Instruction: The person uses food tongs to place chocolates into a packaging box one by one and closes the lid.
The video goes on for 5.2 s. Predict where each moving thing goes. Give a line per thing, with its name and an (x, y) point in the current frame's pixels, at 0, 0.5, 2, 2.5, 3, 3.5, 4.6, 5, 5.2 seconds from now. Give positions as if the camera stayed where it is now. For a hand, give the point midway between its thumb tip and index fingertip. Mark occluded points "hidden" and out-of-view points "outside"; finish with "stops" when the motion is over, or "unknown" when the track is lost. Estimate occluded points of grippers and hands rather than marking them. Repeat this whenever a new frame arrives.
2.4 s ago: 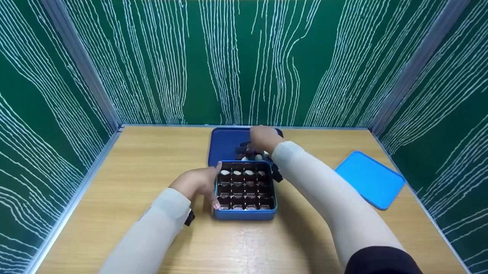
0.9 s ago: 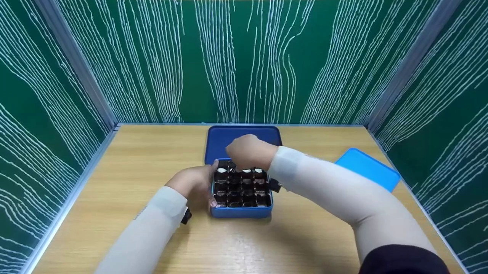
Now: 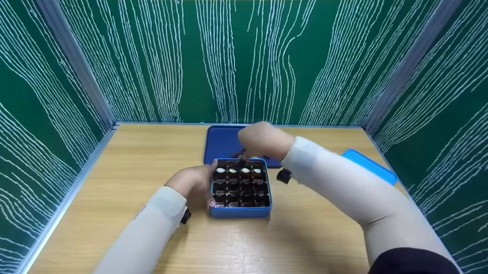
metal food tongs: (242, 161) (278, 137) (274, 142) (274, 143) (270, 138) (229, 163) (219, 170) (244, 147) (263, 141)
brown chocolate: hidden (272, 145) (272, 145) (271, 145) (266, 141) (221, 170) (219, 180) stops
right hand: (258, 155) (289, 134) (288, 138) (289, 140) (287, 136) (251, 161) (237, 164) (262, 143) (278, 137)

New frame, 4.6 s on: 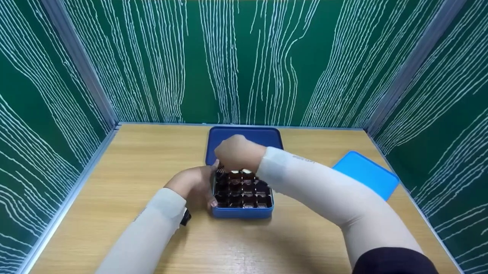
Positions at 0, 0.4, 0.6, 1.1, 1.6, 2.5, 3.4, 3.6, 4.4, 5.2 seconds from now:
metal food tongs: (220, 170) (246, 148) (265, 142) (268, 149) (268, 145) (268, 182) (267, 170) (266, 150) stops
square white chocolate: (263, 151) (263, 151) (263, 151) (264, 151) (261, 147) (261, 188) (261, 193) stops
right hand: (239, 165) (264, 144) (280, 138) (283, 143) (283, 141) (289, 179) (281, 168) (283, 149) (273, 146) (279, 145)

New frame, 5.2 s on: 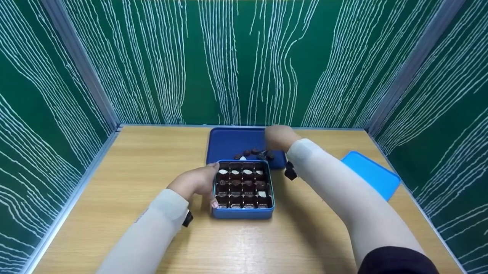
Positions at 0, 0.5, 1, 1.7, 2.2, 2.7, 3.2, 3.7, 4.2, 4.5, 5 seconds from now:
metal food tongs: (265, 152) (266, 151) (273, 138) (274, 156) (272, 151) (272, 154) (265, 148) (253, 181) (249, 187) (250, 193) (255, 153)
round white chocolate: (261, 155) (263, 153) (269, 139) (268, 133) stops
oval white chocolate: hidden hidden hidden hidden (269, 159) (269, 159) (260, 152) (248, 188) (248, 193) stops
right hand: (280, 145) (280, 144) (286, 135) (285, 151) (286, 148) (285, 151) (285, 146) (272, 175) (268, 180) (262, 180) (270, 158)

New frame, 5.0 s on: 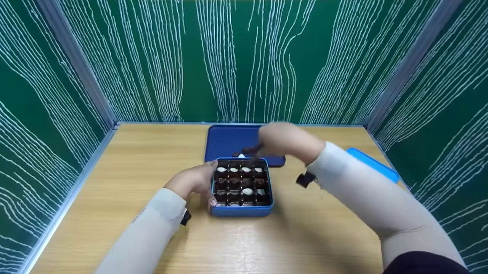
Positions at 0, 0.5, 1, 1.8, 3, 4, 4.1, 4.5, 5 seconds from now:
metal food tongs: (254, 151) (276, 133) (273, 131) (278, 142) (268, 146) (245, 174) (242, 177) (235, 184) (233, 189)
round white chocolate: (267, 131) (267, 131) (266, 130) (263, 147) (264, 148) (237, 177) (234, 182) (234, 190) (234, 191)
right hand: (270, 155) (289, 134) (291, 133) (298, 144) (288, 140) (266, 170) (263, 174) (253, 175) (249, 176)

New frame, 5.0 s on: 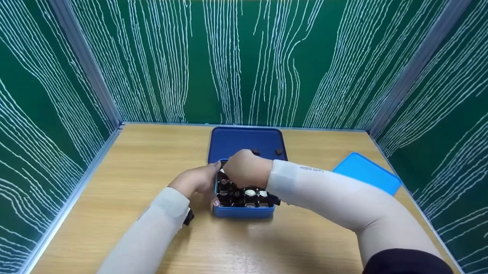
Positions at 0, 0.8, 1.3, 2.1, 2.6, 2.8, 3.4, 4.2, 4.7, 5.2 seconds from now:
metal food tongs: (236, 190) (260, 145) (254, 151) (260, 151) (255, 150) (247, 159) (226, 183) (224, 189) (258, 153) (281, 147)
teardrop white chocolate: (245, 158) (245, 158) (249, 157) (255, 155) (248, 152) (238, 164) (222, 189) (223, 191) stops
left hand: (223, 172) (230, 179) (230, 178) (228, 178) (230, 179) (230, 179) (230, 180) (232, 185) (229, 180) (227, 179)
right hand: (251, 177) (277, 144) (268, 149) (274, 148) (274, 149) (267, 158) (244, 175) (240, 175) (275, 148) (295, 142)

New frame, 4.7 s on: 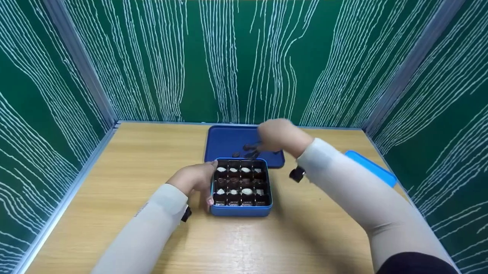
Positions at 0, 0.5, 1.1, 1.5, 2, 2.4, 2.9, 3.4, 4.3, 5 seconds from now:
metal food tongs: (255, 151) (278, 146) (276, 149) (277, 149) (277, 150) (274, 151) (273, 151) (273, 148) (268, 193) (261, 197)
brown chocolate: (275, 150) (275, 150) (274, 152) (275, 152) (275, 153) (271, 154) (270, 154) (266, 152) (262, 197) (261, 201)
right hand: (272, 146) (292, 140) (293, 142) (293, 141) (295, 141) (290, 145) (290, 146) (290, 145) (285, 183) (277, 195)

